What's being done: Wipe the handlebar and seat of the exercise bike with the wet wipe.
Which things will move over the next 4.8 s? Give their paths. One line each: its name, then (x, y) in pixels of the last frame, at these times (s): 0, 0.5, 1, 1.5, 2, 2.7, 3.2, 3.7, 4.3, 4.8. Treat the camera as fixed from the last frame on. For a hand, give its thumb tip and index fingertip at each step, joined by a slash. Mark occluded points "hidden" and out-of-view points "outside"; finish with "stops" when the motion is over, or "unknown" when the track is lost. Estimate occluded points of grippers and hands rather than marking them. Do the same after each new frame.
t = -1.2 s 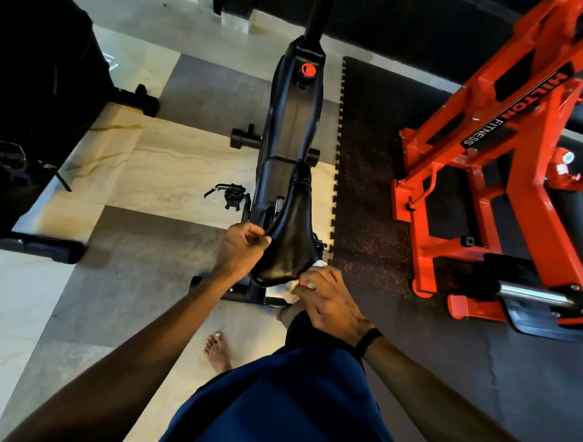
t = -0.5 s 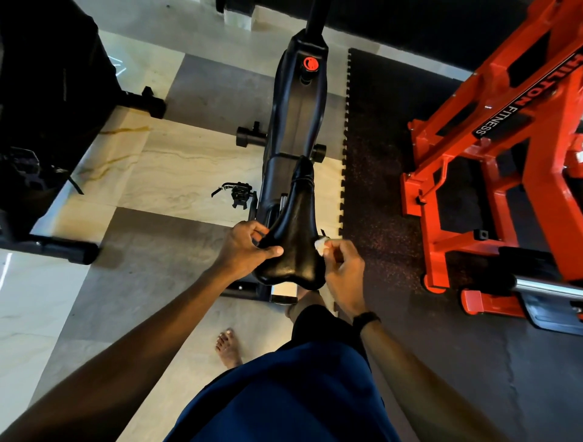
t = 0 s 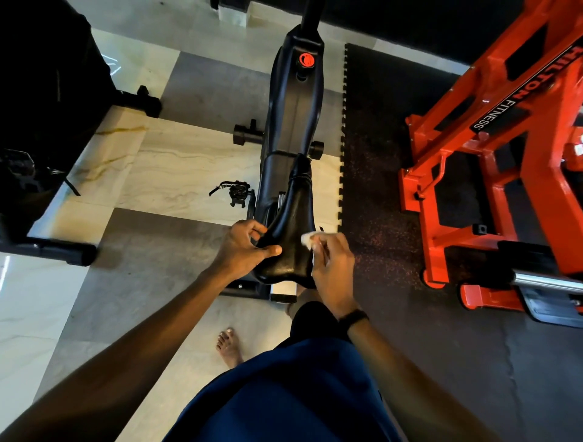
white wet wipe: (310, 240) (293, 245) (288, 196) (288, 190) (290, 246) (306, 220) (295, 287) (290, 182) (314, 268) (325, 231)
left hand: (279, 251)/(267, 236) (273, 240)/(268, 236) (248, 217)/(258, 230) (228, 216)/(246, 227) (224, 217)/(241, 231) (237, 222)/(251, 238) (239, 222)/(254, 240) (235, 221)/(250, 240) (260, 235)/(265, 238) (319, 220)/(322, 222)
right hand: (316, 253)/(312, 250) (300, 255)/(293, 248) (301, 207)/(289, 198) (300, 191)/(287, 183) (299, 239)/(293, 233) (317, 216)/(315, 211) (300, 279)/(295, 275) (295, 184)/(289, 174) (319, 278)/(310, 272) (340, 220)/(334, 214)

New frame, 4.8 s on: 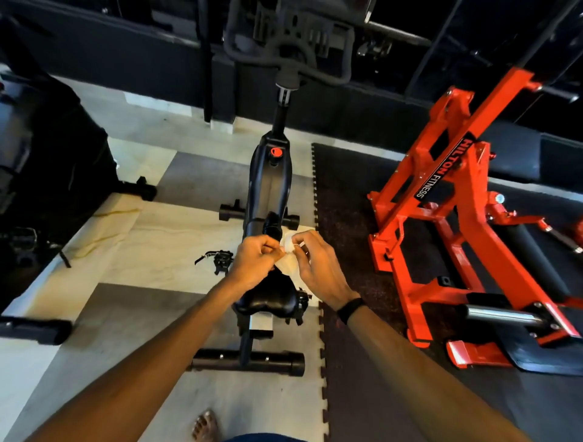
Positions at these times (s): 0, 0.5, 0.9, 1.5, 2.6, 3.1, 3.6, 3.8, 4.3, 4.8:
white wet wipe: (289, 257) (345, 289) (337, 299) (267, 328) (176, 291) outside hidden hidden hidden hidden
left hand: (285, 250)/(285, 250) (332, 300)/(346, 305) (326, 290)/(334, 307) (265, 338)/(262, 328) (167, 302)/(167, 291) outside unknown
right hand: (299, 248)/(294, 244) (355, 286)/(348, 286) (348, 299)/(344, 289) (282, 317)/(274, 318) (170, 291)/(170, 284) outside unknown

